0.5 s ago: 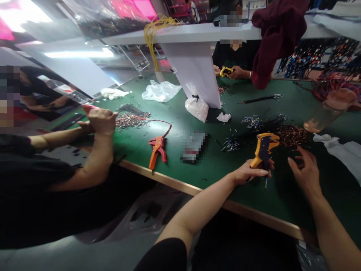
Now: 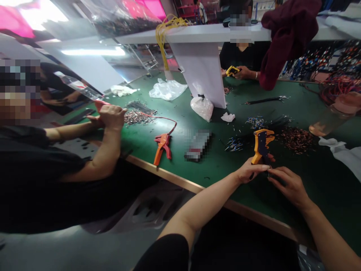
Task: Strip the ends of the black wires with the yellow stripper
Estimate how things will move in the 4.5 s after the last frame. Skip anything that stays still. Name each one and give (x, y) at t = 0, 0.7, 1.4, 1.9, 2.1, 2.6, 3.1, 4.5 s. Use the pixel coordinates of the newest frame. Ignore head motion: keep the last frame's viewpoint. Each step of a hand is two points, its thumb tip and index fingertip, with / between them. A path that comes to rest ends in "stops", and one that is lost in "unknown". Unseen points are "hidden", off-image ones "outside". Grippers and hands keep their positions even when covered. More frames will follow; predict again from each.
yellow wire stripper: (261, 145) (262, 146) (271, 154) (271, 154) (272, 154) (270, 156) (272, 156) (267, 148)
short black wire: (270, 172) (281, 171) (296, 169) (293, 170) (290, 172) (289, 172) (291, 175) (297, 167)
left hand: (268, 169)/(271, 157) (269, 171)/(273, 159) (269, 171)/(279, 168) (268, 172)/(278, 169) (269, 173)/(277, 170) (275, 176)/(274, 173) (277, 174)/(266, 175) (265, 166)/(276, 164)
right hand: (270, 177)/(265, 172) (279, 169)/(277, 170) (292, 167)/(287, 168) (289, 169)/(286, 171) (286, 169)/(284, 171) (285, 170)/(282, 173) (286, 174)/(284, 176) (303, 161)/(300, 166)

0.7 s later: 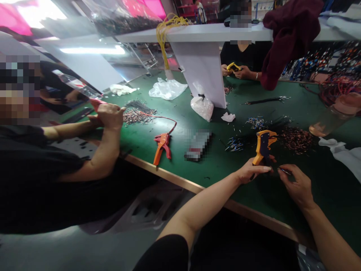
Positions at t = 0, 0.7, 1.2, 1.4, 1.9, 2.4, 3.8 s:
yellow wire stripper: (263, 146) (272, 154) (272, 155) (273, 155) (271, 157) (273, 156) (268, 149)
short black wire: (282, 171) (297, 170) (294, 171) (291, 172) (290, 172) (292, 175) (298, 167)
left hand: (271, 171)/(274, 159) (270, 171)/(279, 168) (269, 173)/(279, 169) (270, 173)/(278, 170) (276, 176)/(275, 173) (279, 175)/(267, 175) (266, 167)/(277, 164)
right hand: (280, 170)/(278, 170) (293, 167)/(288, 169) (290, 169)/(287, 171) (287, 170)/(285, 172) (286, 171)/(283, 173) (287, 174)/(285, 176) (304, 162)/(301, 166)

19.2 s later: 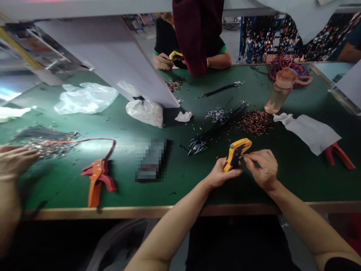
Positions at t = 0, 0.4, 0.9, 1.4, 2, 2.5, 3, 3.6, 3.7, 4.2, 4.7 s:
yellow wire stripper: (236, 153) (230, 145) (228, 146) (231, 157) (234, 161) (236, 161) (215, 137) (231, 145) (229, 145) (218, 139) (215, 137)
short black wire: (244, 156) (251, 149) (250, 139) (222, 113) hidden hidden hidden hidden hidden hidden hidden
short black wire: hidden hidden hidden hidden hidden (231, 111) (238, 141) (250, 192) (250, 191) (246, 188) (245, 186)
left hand: (244, 172)/(239, 169) (239, 165)/(238, 159) (220, 161)/(242, 156) (217, 184)/(244, 172) (220, 187)/(245, 175) (223, 188)/(245, 175) (223, 153)/(230, 140) (234, 156)/(241, 153) (232, 155)/(239, 153) (223, 149)/(231, 145) (220, 148)/(229, 144)
right hand: (245, 156)/(243, 161) (253, 149)/(249, 153) (250, 138)/(250, 143) (221, 112)/(222, 110) (219, 126)/(217, 127) (232, 109)/(229, 109) unknown

